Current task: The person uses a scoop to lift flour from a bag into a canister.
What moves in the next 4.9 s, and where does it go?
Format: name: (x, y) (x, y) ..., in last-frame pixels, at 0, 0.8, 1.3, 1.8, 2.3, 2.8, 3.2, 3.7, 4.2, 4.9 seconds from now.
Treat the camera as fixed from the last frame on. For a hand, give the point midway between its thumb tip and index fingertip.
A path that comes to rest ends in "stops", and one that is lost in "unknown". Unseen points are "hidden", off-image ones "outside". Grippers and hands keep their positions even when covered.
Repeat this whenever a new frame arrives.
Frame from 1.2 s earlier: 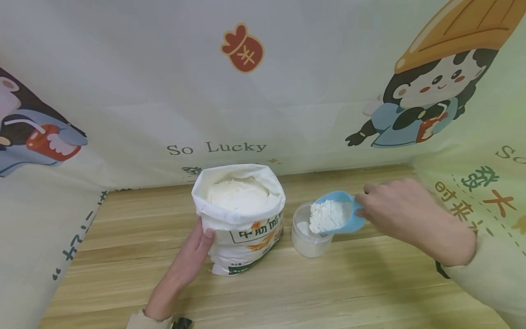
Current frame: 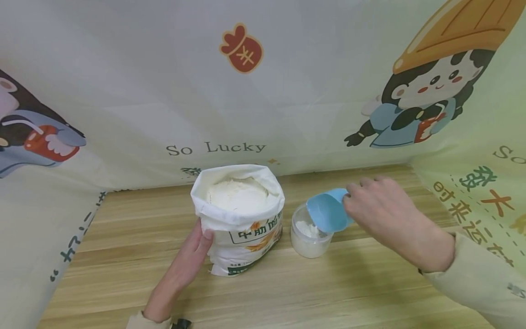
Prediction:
blue plastic scoop: (332, 210) (340, 209) (336, 194) (308, 182) (279, 184) (270, 193) (269, 198) (268, 201) (264, 202) (258, 202)
right hand: (349, 202) (353, 208) (354, 200) (326, 189) (299, 183) (291, 189) (289, 194) (285, 197) (281, 196) (272, 198)

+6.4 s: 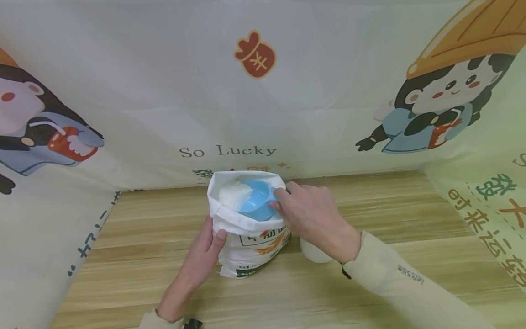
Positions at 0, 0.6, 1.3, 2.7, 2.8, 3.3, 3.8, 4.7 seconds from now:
blue plastic scoop: (258, 199) (258, 198) (258, 197) (279, 186) (283, 185) (305, 186) (326, 190) (362, 215)
right hand: (270, 199) (270, 199) (272, 199) (297, 193) (302, 193) (324, 195) (342, 198) (375, 221)

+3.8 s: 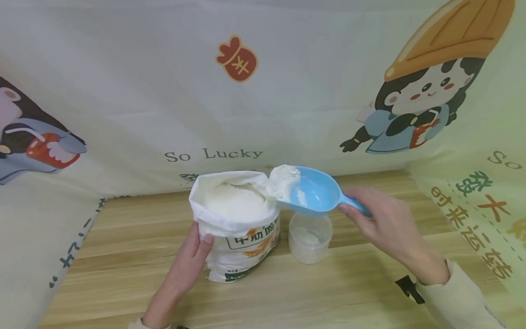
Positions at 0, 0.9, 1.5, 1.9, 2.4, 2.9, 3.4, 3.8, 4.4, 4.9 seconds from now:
blue plastic scoop: (311, 191) (348, 214) (352, 226) (350, 225) (345, 224) (337, 222) (331, 221) (326, 220) (340, 220) (346, 203)
left hand: (208, 217) (208, 216) (210, 217) (210, 218) (210, 220) (210, 219) (208, 219) (209, 218) (209, 218) (216, 226)
right hand: (328, 199) (360, 220) (364, 223) (361, 219) (352, 217) (344, 210) (339, 204) (344, 207) (349, 217) (360, 205)

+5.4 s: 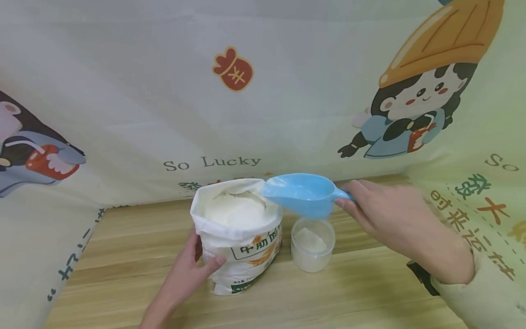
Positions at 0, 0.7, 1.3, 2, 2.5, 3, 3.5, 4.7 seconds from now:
blue plastic scoop: (306, 194) (270, 204) (266, 213) (258, 217) (252, 218) (248, 216) (245, 211) (242, 206)
right hand: (327, 197) (295, 199) (287, 205) (279, 207) (275, 204) (270, 206) (258, 206) (254, 204)

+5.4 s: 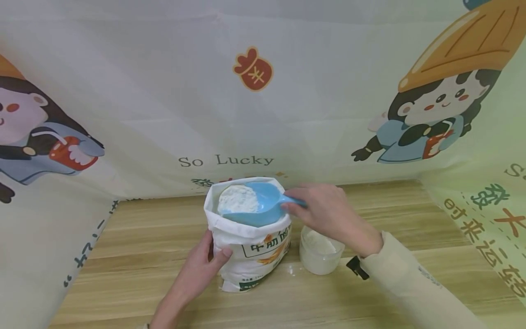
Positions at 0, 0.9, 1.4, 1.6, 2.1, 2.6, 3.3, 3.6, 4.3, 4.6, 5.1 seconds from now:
blue plastic scoop: (258, 202) (268, 196) (278, 192) (285, 191) (311, 192) (334, 198) (359, 214) (362, 223) (363, 231) stops
right hand: (275, 199) (288, 198) (299, 195) (305, 195) (331, 197) (351, 205) (374, 218) (378, 224) (376, 228) (374, 228) (372, 225)

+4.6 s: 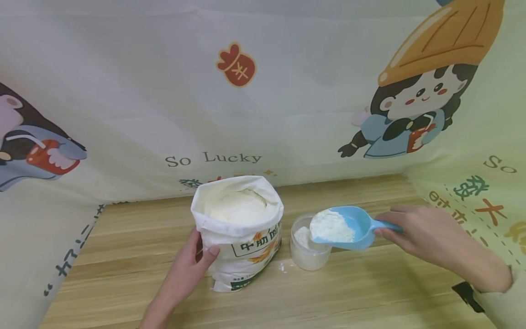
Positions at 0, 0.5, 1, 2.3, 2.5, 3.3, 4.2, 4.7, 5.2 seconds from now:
blue plastic scoop: (349, 227) (347, 226) (347, 226) (338, 223) (335, 223) (327, 222) (340, 198) (305, 183) (268, 187)
left hand: (213, 224) (213, 226) (214, 227) (224, 234) (225, 235) (226, 235) (221, 238) (218, 236) (213, 232)
right hand: (361, 224) (359, 221) (356, 222) (343, 219) (345, 216) (344, 212) (354, 199) (323, 185) (291, 186)

